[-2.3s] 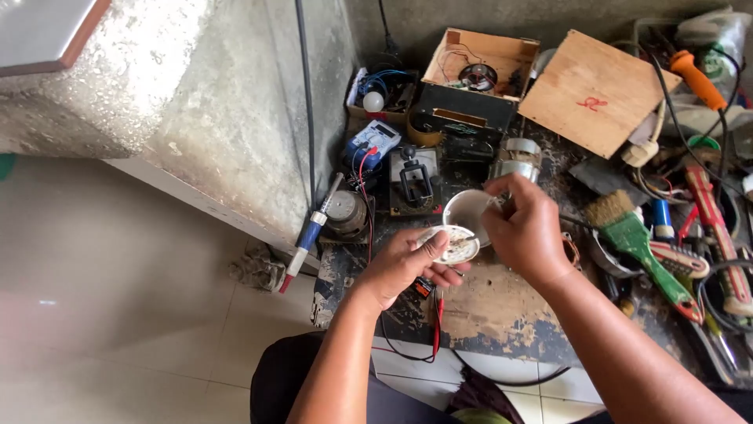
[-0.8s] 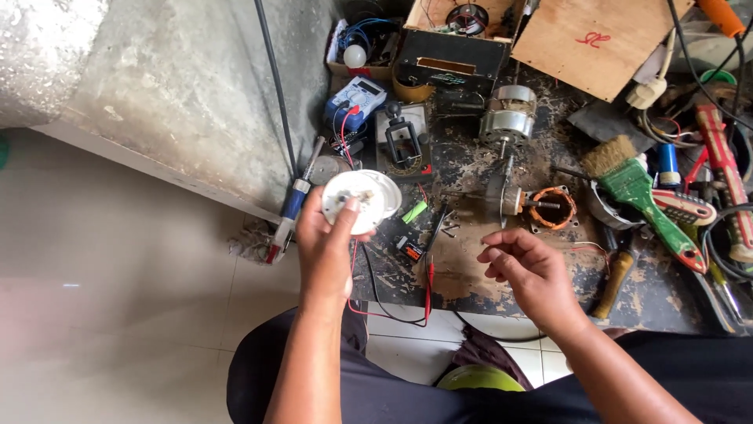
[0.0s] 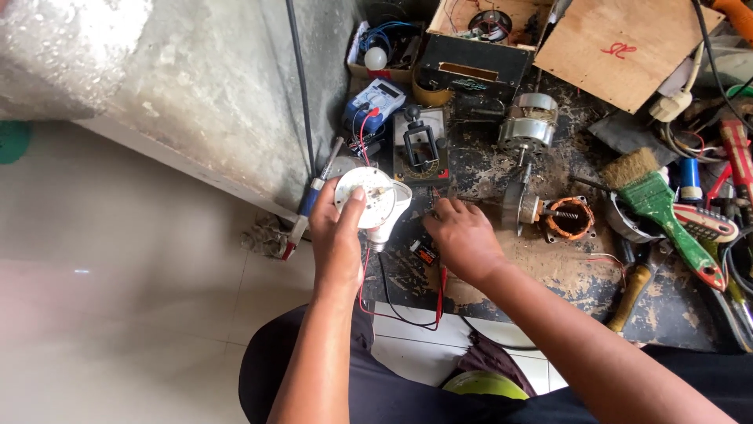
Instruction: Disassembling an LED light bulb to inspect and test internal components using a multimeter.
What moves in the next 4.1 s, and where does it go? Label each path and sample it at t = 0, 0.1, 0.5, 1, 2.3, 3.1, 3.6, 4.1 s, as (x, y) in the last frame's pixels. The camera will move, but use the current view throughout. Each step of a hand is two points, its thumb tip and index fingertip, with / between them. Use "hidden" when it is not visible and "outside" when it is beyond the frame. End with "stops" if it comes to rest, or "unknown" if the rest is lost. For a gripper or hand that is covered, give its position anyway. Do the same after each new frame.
round white LED board: (366, 197) (369, 196) (391, 200) (380, 200) (475, 216) (506, 214) (487, 209) (488, 201)
white bulb housing with screw base: (386, 220) (385, 216) (415, 222) (396, 221) (489, 244) (512, 243) (500, 241) (490, 233)
small green battery: (440, 219) (441, 219) (449, 215) (462, 208) (580, 205) hidden hidden hidden
left hand: (361, 186)/(361, 175) (369, 188)/(368, 175) (388, 199)/(389, 186) (377, 198)/(379, 190) (466, 213)/(463, 195) (504, 212)/(492, 193) (488, 211)/(476, 181) (493, 211)/(481, 173)
right hand: (444, 232)/(431, 229) (446, 236)/(433, 229) (445, 227)/(447, 213) (472, 209)/(460, 201) (560, 221)/(568, 213) (586, 211)/(562, 207) (544, 216)/(535, 216) (526, 216)/(525, 210)

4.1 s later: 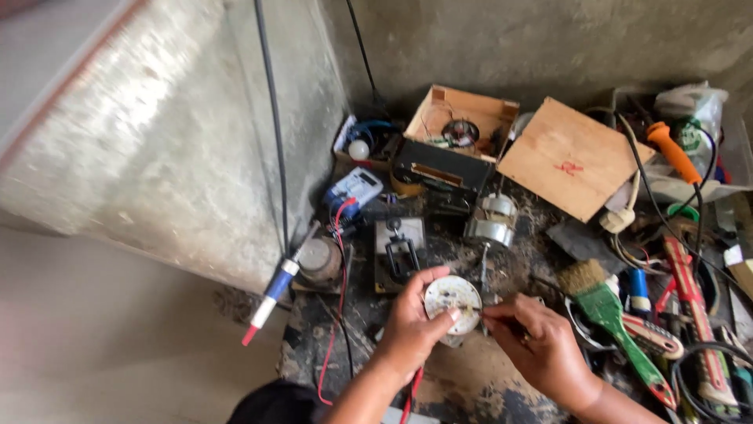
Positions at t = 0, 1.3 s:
left hand: (456, 316)/(448, 275) (466, 329)/(461, 288)

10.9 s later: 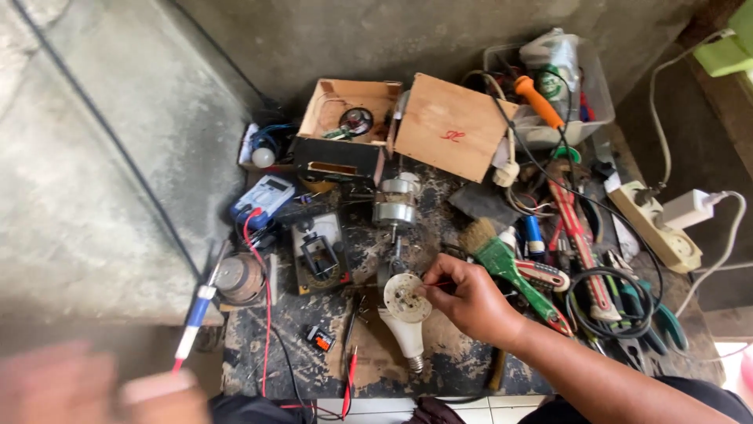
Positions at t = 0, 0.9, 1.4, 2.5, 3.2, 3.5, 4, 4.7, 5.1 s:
round white LED board: (407, 297) (393, 298) (380, 291) (371, 297) (367, 305) (374, 307) (378, 302) stops
white bulb housing with screw base: (407, 337) (401, 336) (391, 332) (389, 336) stops
blue cylindrical battery with wires: (533, 234) (533, 234) (533, 234) (519, 221) (480, 242) (452, 311) (441, 322) (427, 332) (430, 336)
left hand: (104, 402)/(110, 371) (389, 298)/(388, 294) (360, 286)/(363, 283) (352, 298)/(357, 288) (351, 311)/(356, 301) (363, 321)/(364, 303) (369, 312)/(370, 301) stops
right hand: (419, 290)/(430, 292) (414, 287)/(417, 286) (424, 256)/(433, 252) (520, 233)/(531, 216) (487, 244)/(489, 227) (460, 314)/(447, 278) (444, 313)/(432, 301) (418, 308)/(412, 318) (416, 311)/(414, 321)

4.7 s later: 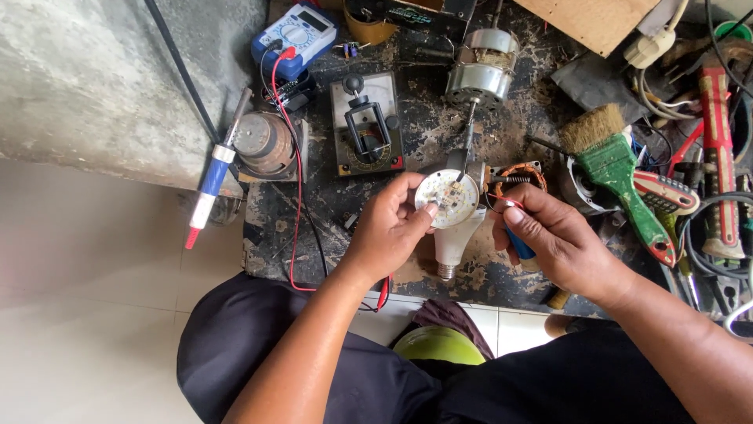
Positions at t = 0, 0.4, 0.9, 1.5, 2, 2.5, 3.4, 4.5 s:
round white LED board: (447, 198) (446, 198) (460, 202) (452, 205) (454, 207) (462, 209) stops
blue cylindrical battery with wires: (519, 241) (518, 247) (523, 235) (518, 233) (522, 228) (525, 228) (522, 239) (499, 229)
left hand: (432, 210)/(436, 189) (434, 204)/(436, 188) (450, 205)/(450, 206) (444, 196)/(445, 204) (443, 198)/(450, 199) (455, 200)/(459, 200) (460, 200)/(469, 197) (454, 198)/(465, 195)
right hand: (508, 211)/(493, 222) (502, 214)/(493, 226) (512, 193)/(506, 201) (505, 198)/(506, 193) (515, 176)/(507, 175) (544, 182)/(548, 180) (501, 213)/(499, 214) (501, 208)/(499, 214)

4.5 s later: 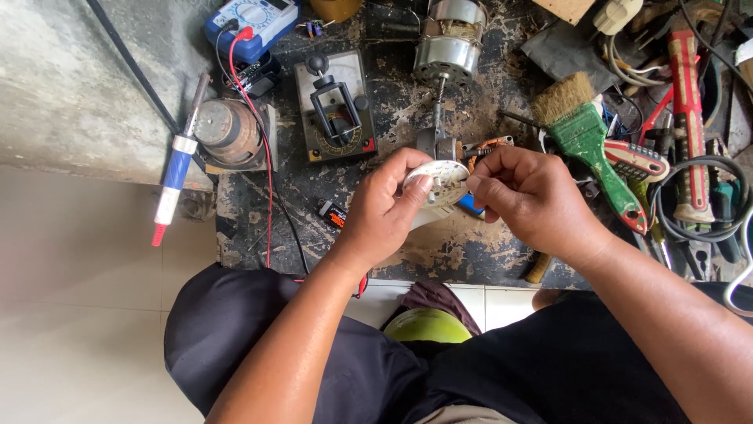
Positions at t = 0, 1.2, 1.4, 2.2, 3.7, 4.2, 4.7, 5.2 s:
round white LED board: (437, 184) (434, 185) (434, 184) (430, 183) (445, 184) (436, 194) (430, 206) (429, 209)
white bulb housing with screw base: (428, 216) (425, 219) (426, 218) (413, 221) hidden hidden (431, 238) (430, 243)
left hand: (425, 175)/(436, 172) (422, 175)/(431, 172) (420, 174)/(431, 173) (412, 173)/(423, 170) (437, 186)/(443, 182) (430, 195)/(439, 188) (413, 203)/(428, 196) (418, 205)/(429, 194)
right hand: (473, 184)/(472, 190) (468, 185)/(473, 190) (470, 185)/(472, 188) (470, 188)/(471, 179) (480, 190)/(475, 187) (471, 192)/(468, 191) (461, 203)/(455, 193) (462, 203)/(455, 199)

